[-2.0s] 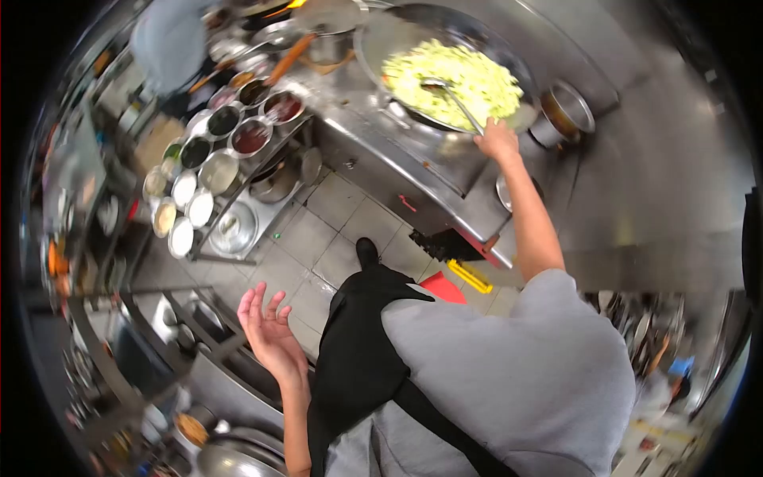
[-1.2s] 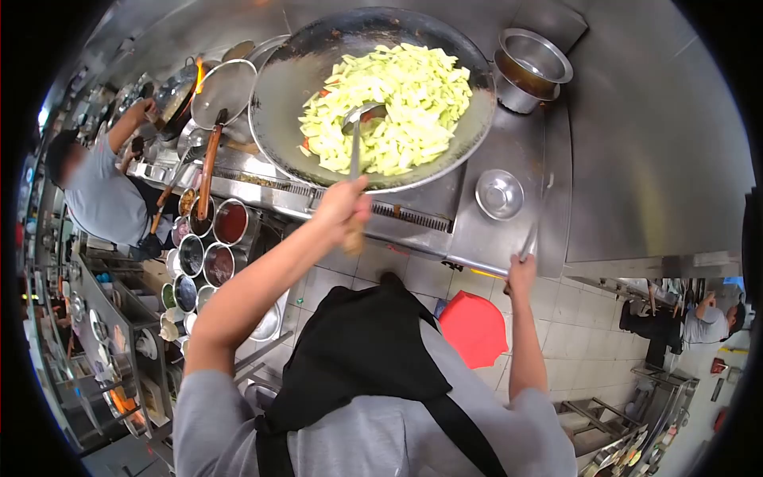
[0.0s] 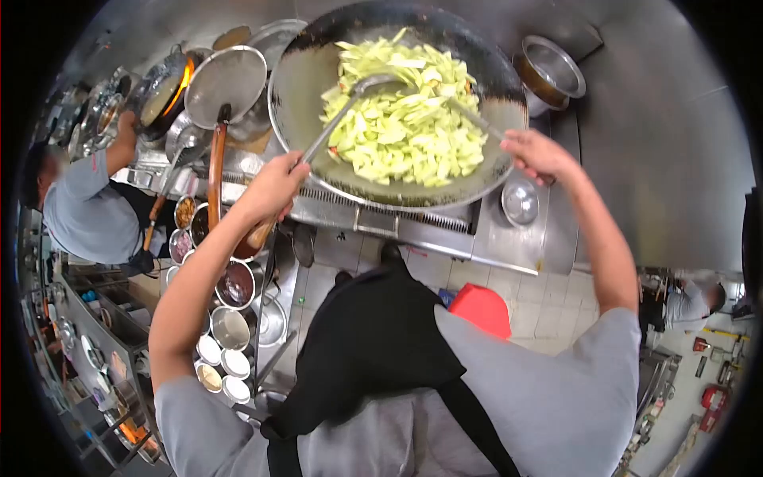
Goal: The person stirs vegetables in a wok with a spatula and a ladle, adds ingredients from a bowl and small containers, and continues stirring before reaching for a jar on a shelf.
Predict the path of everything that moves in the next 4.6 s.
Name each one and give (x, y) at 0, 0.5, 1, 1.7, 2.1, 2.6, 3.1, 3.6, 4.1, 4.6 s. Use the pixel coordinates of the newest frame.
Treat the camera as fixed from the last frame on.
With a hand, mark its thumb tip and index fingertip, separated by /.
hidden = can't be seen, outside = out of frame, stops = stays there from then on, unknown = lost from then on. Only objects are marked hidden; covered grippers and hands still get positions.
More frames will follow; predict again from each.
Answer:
steel ladle with light wooden handle: (320, 141) (304, 150) (308, 106) (345, 109) (308, 144) (299, 103) (341, 94) (273, 164) (281, 125) (364, 129)
steel spatula with dark reddish-brown handle: (486, 126) (482, 196) (536, 146) (486, 108) (472, 198) (532, 154) (453, 104) (464, 214) (513, 160) (485, 124)
left hand: (306, 170)/(308, 169) (307, 173)/(302, 167) (299, 133)/(300, 135) (326, 135)/(325, 139) (299, 186)/(295, 175) (291, 126)/(287, 121) (335, 110)/(333, 122) (268, 199)/(265, 184) (278, 136)/(276, 141) (349, 157)/(352, 168)
right hand: (505, 148)/(500, 147) (522, 225)/(512, 212) (562, 173)/(556, 178) (512, 130)/(508, 128) (514, 234)/(512, 218) (564, 179)/(561, 180) (466, 115)/(459, 119) (511, 252)/(506, 227) (539, 187)/(535, 187) (506, 146)/(501, 148)

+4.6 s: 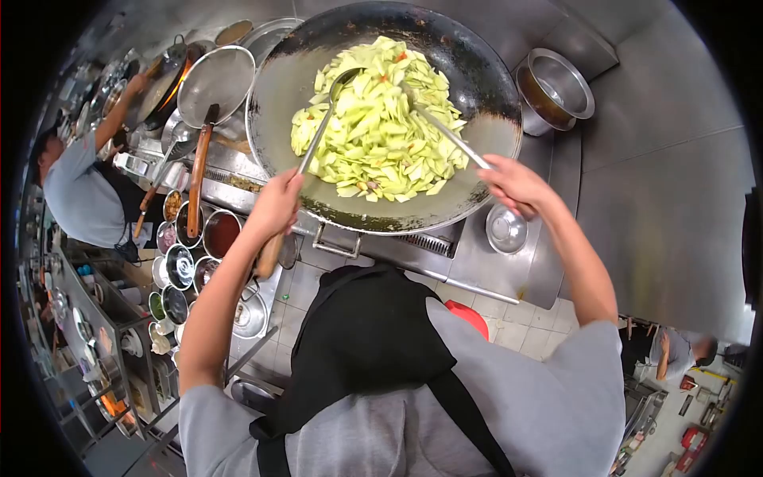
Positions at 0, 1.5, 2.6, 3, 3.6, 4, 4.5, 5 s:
steel ladle with light wooden handle: (310, 153) (243, 184) (324, 150) (298, 111) (277, 165) (257, 169) (222, 166) (255, 128)
steel spatula with dark reddish-brown handle: (460, 145) (441, 170) (447, 136) (497, 108) (509, 137) (443, 172) (382, 224) (513, 161)
left hand: (303, 177)/(308, 187) (239, 212)/(239, 195) (322, 166)/(325, 177) (295, 123)/(289, 124) (269, 201)/(263, 179) (250, 205)/(250, 186) (215, 200)/(216, 185) (252, 145)/(249, 146)
right hand: (481, 173)/(477, 174) (481, 194)/(481, 185) (459, 155)/(460, 160) (517, 128)/(517, 131) (545, 170)/(541, 150) (452, 186)/(454, 178) (407, 249)/(404, 230) (539, 186)/(542, 190)

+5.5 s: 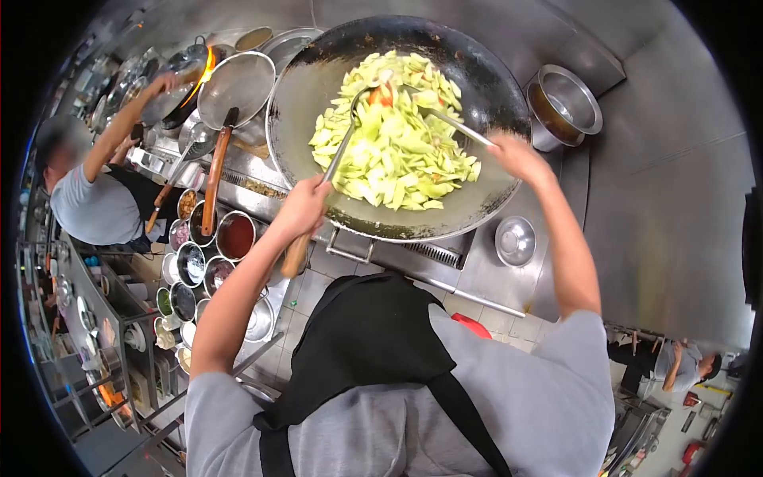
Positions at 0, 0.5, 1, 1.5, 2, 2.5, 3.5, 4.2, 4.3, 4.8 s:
steel ladle with light wooden handle: (335, 163) (335, 113) (293, 184) (277, 170) (273, 152) (313, 142) (346, 112) (269, 163) (271, 160) (240, 159)
steel spatula with dark reddish-brown handle: (470, 132) (462, 110) (529, 169) (453, 170) (422, 184) (501, 150) (446, 111) (482, 199) (474, 173) (428, 223)
left hand: (331, 186)/(334, 189) (336, 116)/(333, 129) (283, 223)/(277, 202) (266, 203)/(262, 187) (265, 175)/(261, 161) (314, 147)/(315, 159) (345, 119)/(338, 130) (261, 182)/(258, 164) (264, 180)/(262, 162) (227, 194)/(225, 179)
right hand: (491, 146)/(492, 146) (472, 115)/(469, 122) (546, 186)/(545, 174) (464, 187)/(465, 183) (423, 192)/(420, 180) (512, 157)/(518, 168) (459, 119)/(463, 126) (482, 207)/(480, 197) (474, 176)/(475, 173) (434, 231)/(435, 222)

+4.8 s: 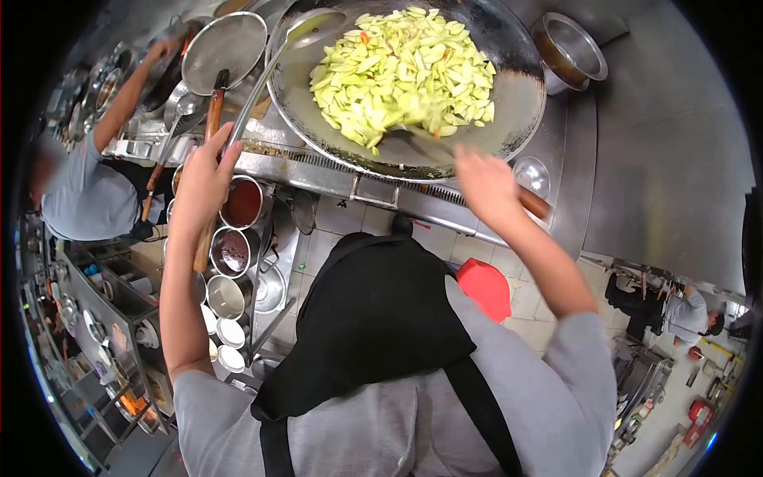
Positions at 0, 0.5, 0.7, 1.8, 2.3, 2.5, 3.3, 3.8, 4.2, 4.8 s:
steel ladle with light wooden handle: (248, 107) (288, 86) (327, 85) (323, 114) (355, 149) (356, 163) (351, 174) stops
steel spatula with dark reddish-brown handle: (458, 161) (551, 110) (491, 95) (520, 65) (472, 138) (474, 154) stops
left hand: (238, 145)/(232, 131) (288, 92)/(283, 95) (331, 88)/(336, 96) (331, 139)/(313, 123) (356, 194)/(343, 170) (361, 208)/(338, 178) (416, 337)/(413, 321) (423, 335)/(417, 335) (428, 333)/(423, 334) (423, 342)/(418, 344)
right hand: (469, 168)/(468, 159) (571, 126)/(569, 120) (498, 95)/(504, 111) (544, 78)/(539, 68) (483, 150)/(480, 140) (421, 255)/(415, 255) (424, 225)/(423, 225) stops

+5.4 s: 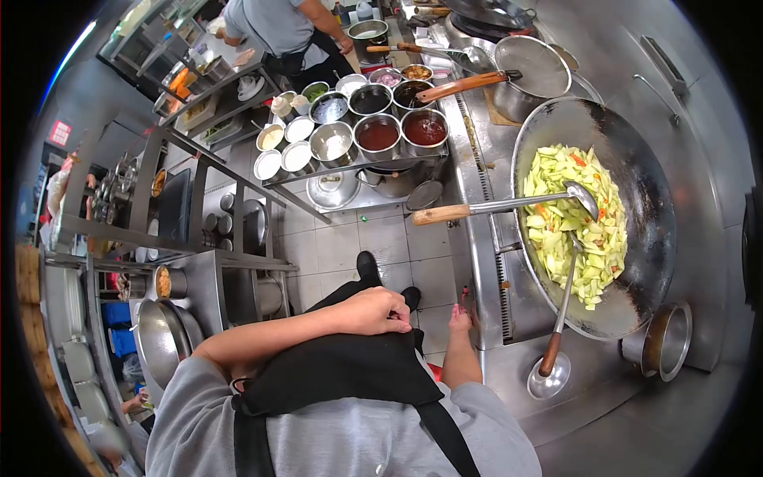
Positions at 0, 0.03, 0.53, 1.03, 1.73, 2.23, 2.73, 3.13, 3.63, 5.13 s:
steel ladle with light wooden handle: (505, 204) (505, 204) (505, 204) (564, 283) (453, 155) (417, 126) (407, 126) stops
left hand: (407, 331)/(402, 326) (407, 330)/(401, 325) (395, 141)/(398, 137) (409, 78)/(408, 75) (376, 234)/(378, 235) (350, 232)/(353, 234) (345, 225)/(348, 227) stops
right hand: (465, 309)/(464, 306) (465, 308)/(464, 306) (500, 213)/(472, 202) (499, 298)/(514, 297) (427, 160)/(417, 163) (393, 124)/(393, 134) (381, 126)/(381, 136) (379, 125)/(382, 135) (387, 129)/(386, 139) (392, 125)/(388, 131)

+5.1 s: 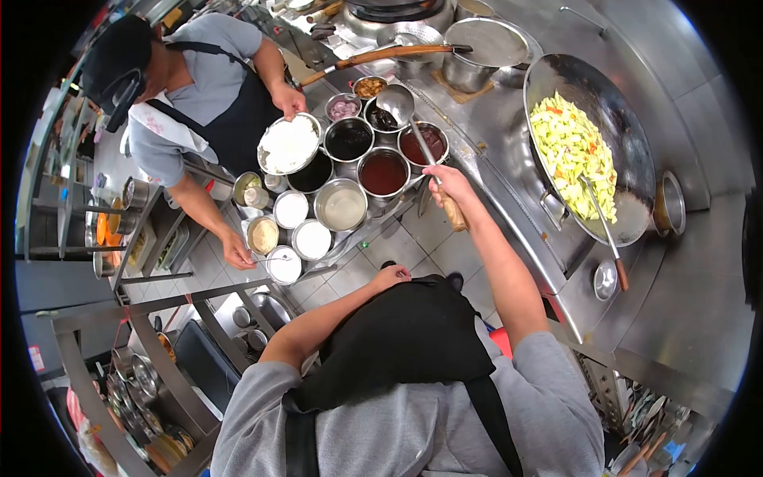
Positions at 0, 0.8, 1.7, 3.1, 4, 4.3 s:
steel ladle with light wooden handle: (424, 149) (428, 152) (533, 163) (640, 193) (439, 150) (425, 150)
left hand: (410, 278)/(408, 277) (418, 280)/(418, 279) (417, 260)/(412, 259) (567, 229)/(562, 224) (473, 319)/(467, 316) outside
right hand: (430, 168)/(425, 174) (436, 162)/(426, 168) (547, 183)/(533, 179) (636, 219)/(639, 217) (436, 163)/(438, 167) (424, 167)/(428, 172)

